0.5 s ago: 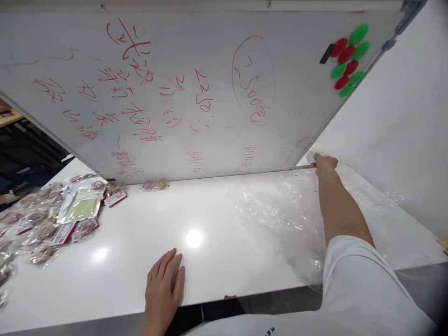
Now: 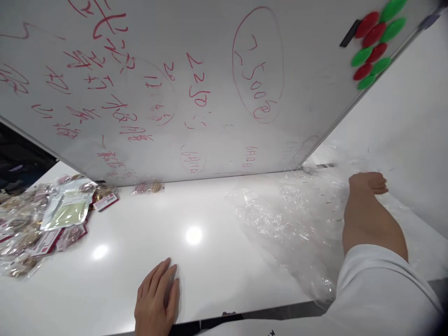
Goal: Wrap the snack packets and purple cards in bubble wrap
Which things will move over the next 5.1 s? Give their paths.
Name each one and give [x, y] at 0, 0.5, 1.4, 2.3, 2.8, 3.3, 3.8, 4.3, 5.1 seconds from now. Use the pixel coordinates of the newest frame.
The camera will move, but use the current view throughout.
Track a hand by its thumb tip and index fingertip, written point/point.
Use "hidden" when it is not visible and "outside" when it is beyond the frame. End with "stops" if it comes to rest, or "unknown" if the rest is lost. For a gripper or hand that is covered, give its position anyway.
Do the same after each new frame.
small round snack packet: [156, 187] [156, 187] [156, 187] [156, 187] [156, 187] [156, 187] [156, 187] [157, 186] [194, 284]
clear plastic wrap sheet: [364, 191] [315, 221] [152, 320] [152, 310] [157, 311] [167, 270] [171, 272] stops
purple card: hidden hidden hidden hidden hidden hidden [57, 220] [72, 229] [72, 229]
left hand: [174, 281]/[177, 265] [171, 289]/[180, 263] [138, 288]/[134, 236] [100, 272]/[97, 269] [128, 297]/[129, 263] [114, 224]/[116, 216] [98, 224]/[100, 211] [158, 195]/[160, 189] outside

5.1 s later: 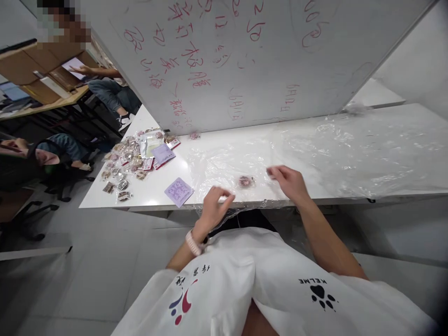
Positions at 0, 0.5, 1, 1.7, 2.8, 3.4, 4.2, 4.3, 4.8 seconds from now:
small round snack packet: [245, 181] [245, 181] [245, 181] [243, 180] [242, 183] [240, 174] [230, 179] [234, 180] [239, 178]
clear plastic wrap sheet: [237, 175] [236, 177] [238, 176] [232, 173] [239, 180] [234, 172] [221, 175] [233, 177] [239, 175]
purple card: [179, 191] [179, 191] [159, 180] stops
left hand: [234, 198]/[232, 198] [201, 205]/[205, 213] [196, 189]/[189, 179] [211, 171]/[213, 164] [234, 182]/[231, 184] [237, 181]/[238, 170] [212, 185]/[207, 174] [231, 183]/[231, 169] [238, 175]/[236, 179]
right hand: [272, 171]/[268, 174] [263, 204]/[255, 207] [265, 200]/[258, 209] [242, 186]/[238, 174] [249, 181]/[249, 184] [268, 180]/[267, 178] [233, 184]/[228, 177] [236, 183]/[231, 182] [241, 176]/[242, 172]

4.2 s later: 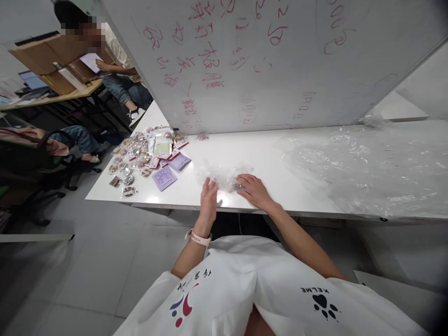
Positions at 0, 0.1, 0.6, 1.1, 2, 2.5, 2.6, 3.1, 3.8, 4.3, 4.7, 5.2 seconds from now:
small round snack packet: [235, 184] [239, 186] [245, 184] [250, 185] [331, 139] [374, 114] stops
clear plastic wrap sheet: [227, 179] [239, 182] [245, 181] [250, 184] [331, 138] [374, 113] stops
clear plastic wrap sheet: hidden hidden hidden hidden [336, 158] [362, 158] [359, 159] [346, 162] [259, 183] [241, 171] [228, 169] [243, 185]
left hand: [217, 189]/[213, 177] [236, 189]/[238, 174] [244, 181]/[242, 185] [247, 183]/[248, 176] [234, 186]/[237, 181] [233, 188]/[236, 185] [232, 189]/[236, 187] [234, 191]/[237, 187] [214, 167]/[217, 167] [172, 143]/[176, 148] unknown
right hand: [239, 190]/[234, 182] [241, 189]/[237, 187] [248, 182]/[249, 178] [247, 192]/[241, 181] unknown

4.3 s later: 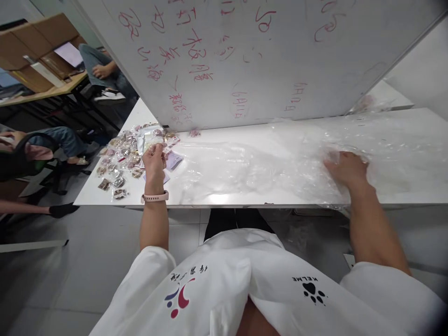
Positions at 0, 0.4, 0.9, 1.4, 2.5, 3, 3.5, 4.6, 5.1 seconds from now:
clear plastic wrap sheet: [234, 166] [221, 165] [235, 183] [247, 188] [244, 180] [242, 178] [237, 173] stops
purple card: [166, 177] [166, 177] [166, 177] [166, 177] [166, 177] [166, 177] [161, 176] hidden [180, 160]
right hand: [325, 164]/[330, 160] [277, 173]/[273, 166] [241, 177]/[226, 155] [271, 211]/[262, 209] [268, 146]/[265, 147] [240, 171]/[237, 161] [240, 167]/[238, 160] stops

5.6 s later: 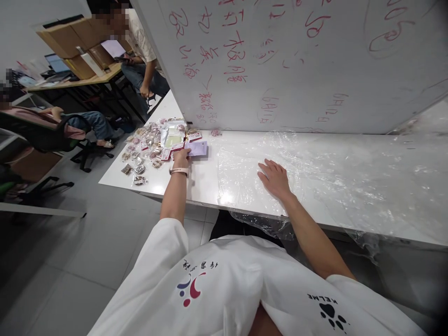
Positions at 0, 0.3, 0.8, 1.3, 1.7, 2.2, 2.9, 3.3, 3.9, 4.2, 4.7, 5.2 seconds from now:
purple card: [197, 148] [204, 165] [206, 173] [207, 174] [208, 176] [212, 172] [255, 186] [257, 190] [255, 190] [252, 190] [254, 194] [252, 177]
purple card: [198, 150] [205, 167] [209, 175] [213, 177] [212, 178] [214, 174] [255, 191] [258, 197] [257, 197] [252, 195] [255, 198] [253, 179]
left hand: [192, 148]/[187, 149] [197, 165]/[192, 165] [203, 165]/[198, 166] [196, 165]/[193, 169] [197, 184]/[205, 162] [207, 185]/[213, 166] [251, 189]/[253, 180] [240, 204]/[249, 187] [234, 192]/[230, 200] [239, 196]/[243, 188] [249, 208]/[250, 190] [246, 172]/[235, 174]
right hand: [261, 173]/[259, 166] [261, 172]/[259, 166] [261, 172]/[258, 166] [261, 172]/[259, 166] [261, 172]/[259, 165] [261, 172]/[259, 165] [260, 169]/[259, 163] [325, 220]/[313, 225] [296, 187]/[285, 192] [257, 206]/[255, 184] [262, 213]/[258, 190] [265, 171]/[270, 180]

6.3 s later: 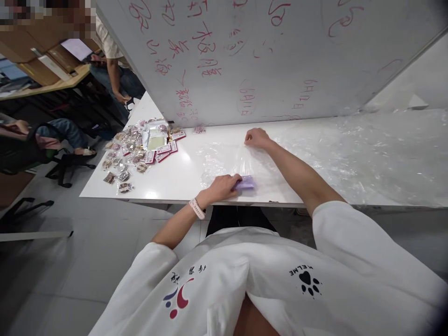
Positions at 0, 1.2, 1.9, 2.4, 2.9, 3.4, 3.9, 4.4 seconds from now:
clear plastic wrap sheet: [239, 169] [240, 160] [237, 165] [242, 174] [239, 163] [271, 175] outside [389, 92]
purple card: [244, 183] [242, 162] [240, 170] [242, 174] [238, 163] [273, 174] outside [390, 91]
purple card: [244, 185] [242, 163] [240, 170] [242, 175] [238, 164] [272, 176] outside [390, 91]
left hand: [235, 189]/[240, 180] [237, 165]/[238, 156] [242, 177]/[239, 164] [239, 177]/[236, 173] [239, 163]/[237, 160] [270, 175]/[277, 164] [258, 182]/[261, 163] [257, 183]/[263, 165]
right hand: [246, 140]/[246, 139] [239, 176]/[234, 167] [235, 174]/[231, 161] [242, 178]/[241, 173] [247, 165]/[250, 155] [276, 182]/[266, 174] outside [386, 84]/[398, 85]

